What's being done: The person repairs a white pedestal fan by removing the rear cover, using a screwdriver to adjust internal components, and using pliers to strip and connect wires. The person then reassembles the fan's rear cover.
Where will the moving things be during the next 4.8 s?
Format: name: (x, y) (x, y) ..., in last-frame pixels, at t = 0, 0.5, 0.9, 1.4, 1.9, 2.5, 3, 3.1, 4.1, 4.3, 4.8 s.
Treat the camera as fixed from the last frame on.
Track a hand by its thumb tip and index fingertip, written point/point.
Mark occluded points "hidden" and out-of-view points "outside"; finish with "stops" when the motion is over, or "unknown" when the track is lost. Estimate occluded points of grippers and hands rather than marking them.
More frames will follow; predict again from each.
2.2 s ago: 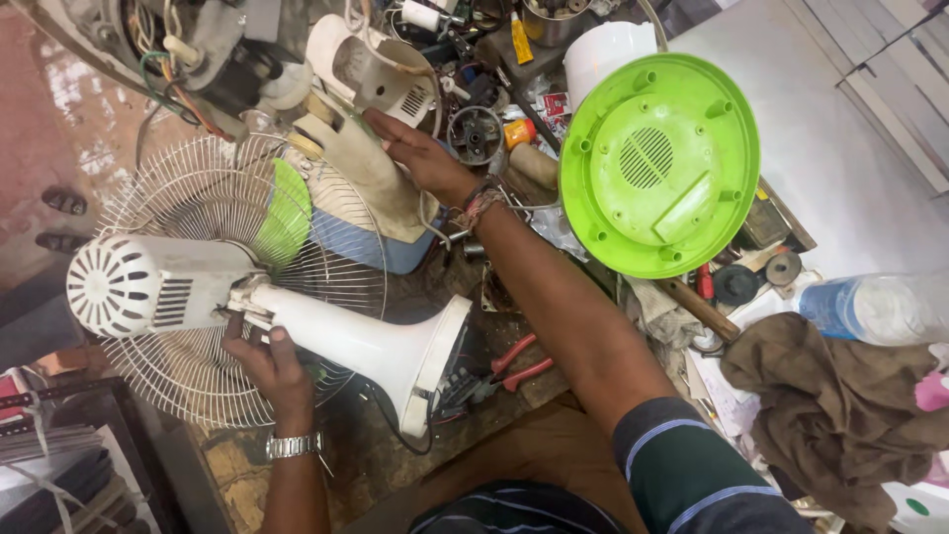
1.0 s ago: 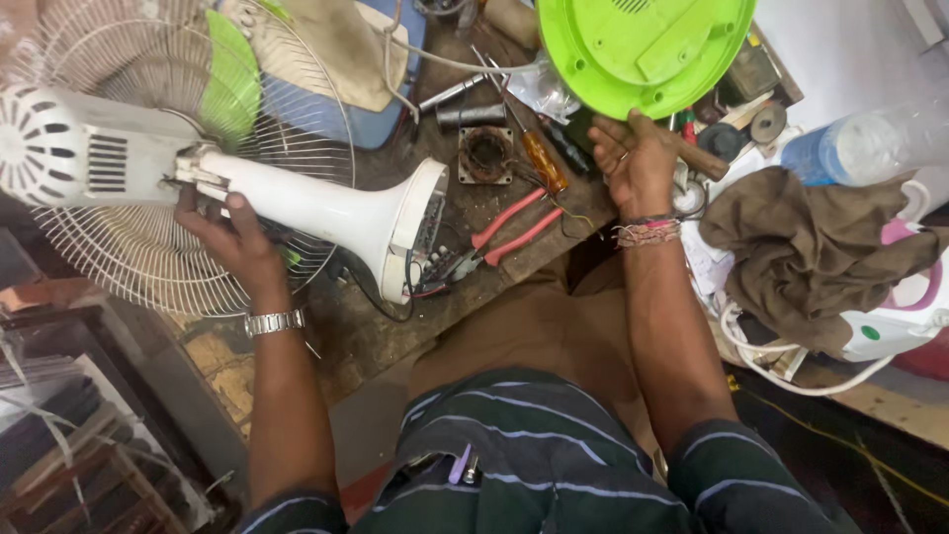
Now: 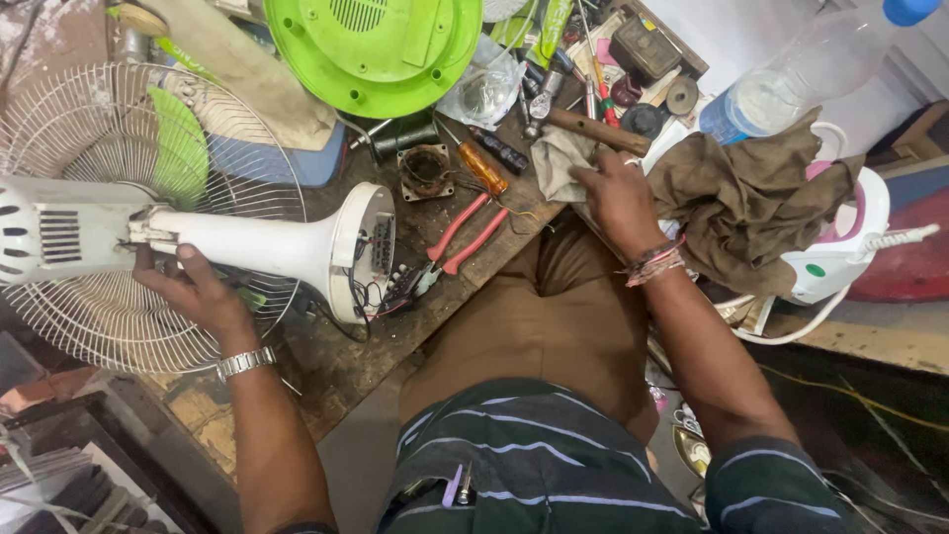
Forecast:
white pedestal fan: (166, 234) (169, 228) (161, 228) (263, 209) (211, 212) stops
light grey rag: (560, 160) (677, 60) (693, 131) (688, 161) stops
small green-handled screwdriver: (264, 289) (264, 289) (264, 289) (264, 289) (294, 335) (468, 341) (479, 247) (475, 245) (394, 234) hidden hidden
left hand: (187, 248)/(144, 240) (179, 243)/(139, 237) (176, 237)/(131, 233) (249, 214)/(211, 213) (319, 334)/(293, 340) (473, 351)/(462, 334) (509, 304)/(450, 255) (496, 289)/(437, 250) (432, 243)/(438, 252) (431, 243)/(438, 251) (433, 236)/(442, 244)
right hand: (591, 189)/(576, 169) (718, 92)/(728, 68) (731, 189)/(721, 161) (518, 305)/(498, 286) (520, 304)/(508, 291) (498, 334)/(466, 304) (496, 247)/(502, 235) (490, 243)/(496, 232) (399, 226)/(398, 214) (395, 227)/(395, 215) (392, 224)/(386, 212)

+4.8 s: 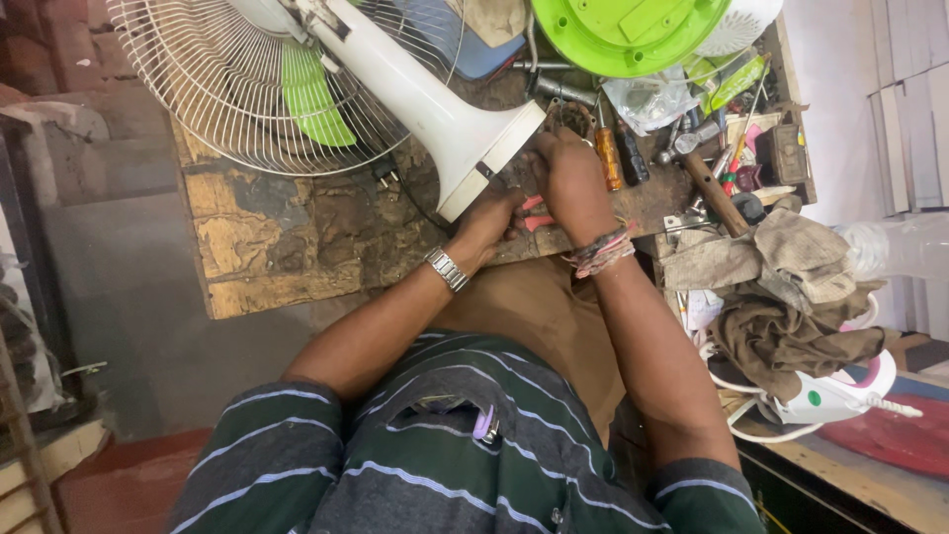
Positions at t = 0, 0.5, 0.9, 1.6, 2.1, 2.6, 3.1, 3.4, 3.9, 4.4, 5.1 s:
small green-handled screwdriver: hidden hidden (522, 177) hidden hidden (532, 168) (540, 168) (543, 169) (540, 154) (555, 179) (527, 209)
left hand: (523, 193)/(523, 204) (518, 187)/(519, 203) (518, 186)/(520, 203) (513, 187)/(514, 200) (517, 186)/(520, 200) (515, 186)/(519, 199) (514, 187)/(517, 199) (512, 184)/(517, 193) (514, 183)/(517, 189) (516, 222)/(489, 201) (508, 216)/(498, 213)
right hand: (530, 157)/(532, 144) (525, 176)/(530, 165) (531, 193)/(532, 177) (535, 168)/(536, 157) (534, 168)/(535, 157) (538, 181)/(541, 170) (550, 174)/(555, 164) (549, 171)/(553, 162) (549, 153)/(554, 144) (560, 180)/(562, 172) (525, 210)/(530, 196)

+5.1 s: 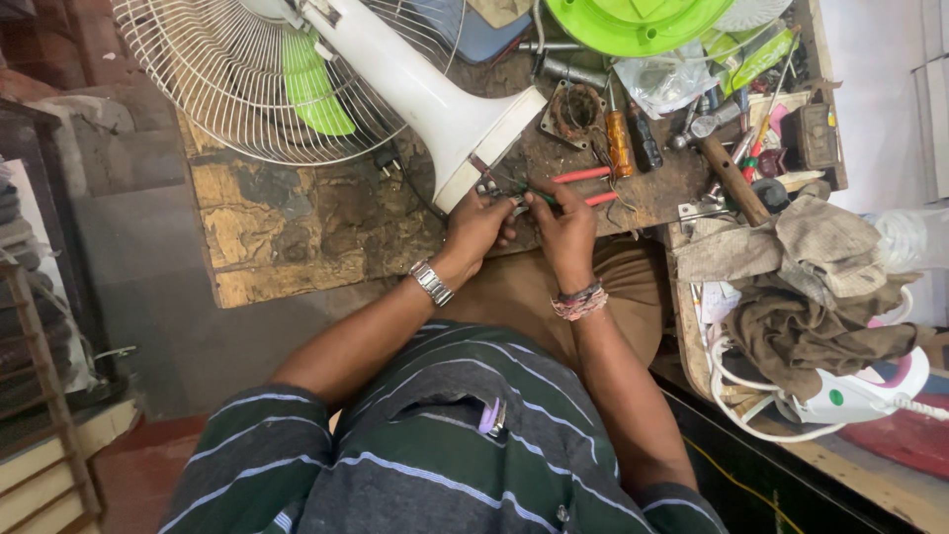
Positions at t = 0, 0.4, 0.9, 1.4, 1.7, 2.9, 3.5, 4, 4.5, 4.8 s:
small green-handled screwdriver: (534, 194) (533, 192) (536, 188) (599, 232) (608, 237) (573, 192) (564, 195) stops
left hand: (513, 202)/(503, 198) (513, 202)/(501, 194) (513, 202)/(498, 186) (531, 199)/(506, 167) (530, 183)/(518, 170) (525, 177)/(515, 159) stops
right hand: (531, 195)/(535, 180) (532, 194)/(534, 177) (539, 193)/(542, 176) (607, 235)/(610, 230) (618, 239)/(618, 234) (564, 188)/(568, 173) (554, 189)/(557, 176) stops

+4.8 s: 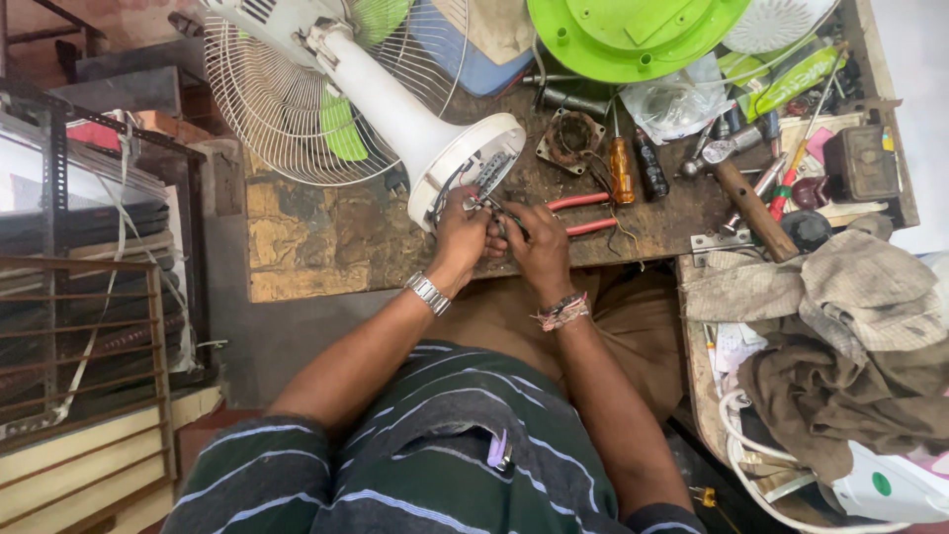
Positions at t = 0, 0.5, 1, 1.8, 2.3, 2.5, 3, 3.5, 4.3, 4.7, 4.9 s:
left hand: (487, 210)/(478, 191) (488, 209)/(481, 188) (493, 211)/(478, 179) (490, 197)/(484, 194) (499, 195)/(492, 172) (496, 193)/(490, 173) (495, 194)/(490, 173) (494, 193)/(491, 173) (494, 189)/(489, 173) (490, 177)/(492, 180) (492, 175)/(496, 182)
right hand: (507, 218)/(509, 204) (503, 212)/(506, 201) (514, 213)/(518, 199) (514, 211)/(519, 198) (520, 209)/(527, 195) (520, 211)/(526, 196) (515, 208)/(521, 192) stops

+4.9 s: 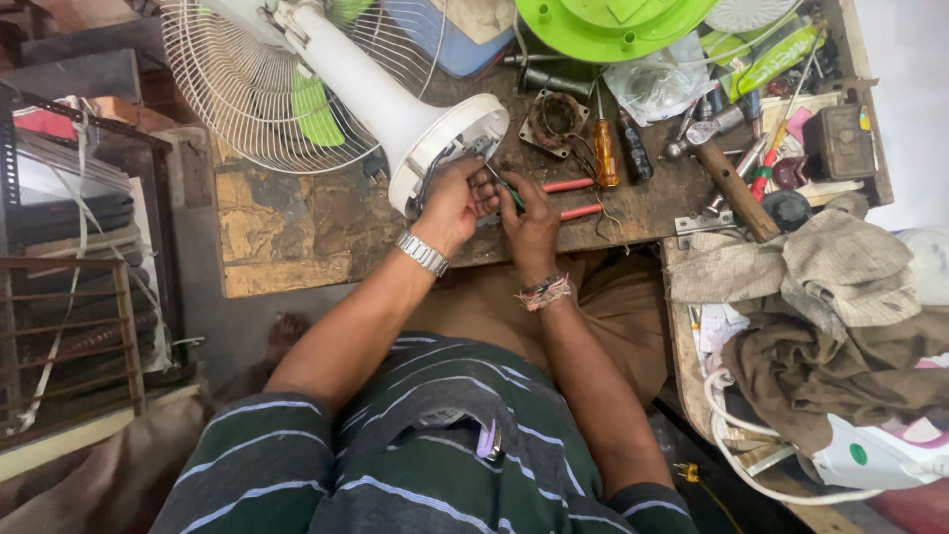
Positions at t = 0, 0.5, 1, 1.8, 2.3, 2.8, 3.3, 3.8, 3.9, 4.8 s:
left hand: (477, 160)/(481, 166) (480, 157)/(477, 165) (476, 167)/(472, 156) (476, 177)/(467, 156) (475, 176)/(472, 156) (476, 173)/(472, 157) (476, 171)/(472, 155) (469, 155)/(470, 162) (470, 160)/(472, 161) (323, 98)/(303, 85)

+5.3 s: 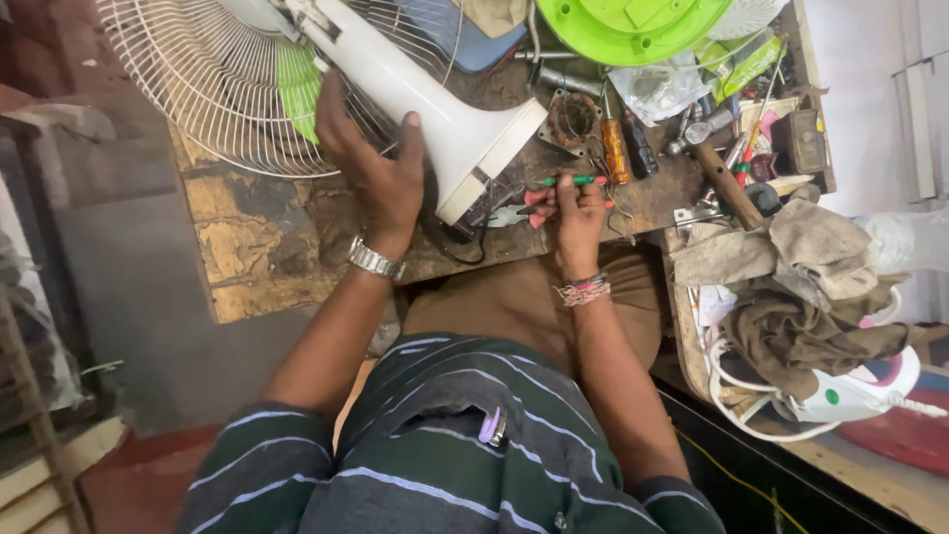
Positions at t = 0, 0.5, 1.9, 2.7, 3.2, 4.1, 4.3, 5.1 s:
white pedestal fan: (338, 47) (359, 52) (362, 62) stops
small green-handled screwdriver: (572, 181) (559, 133) hidden (570, 121) (556, 122) (558, 131) (551, 145) hidden
left hand: (410, 121)/(337, 81) (435, 91)/(430, 75) (437, 101)/(437, 86) (437, 104)/(435, 85) stops
right hand: (566, 176)/(558, 175) (545, 140)/(544, 144) (511, 164)/(496, 146) (554, 133)/(552, 126) (540, 130)/(530, 118) (543, 141)/(536, 126) (543, 155)/(539, 131) (534, 150)/(523, 132)

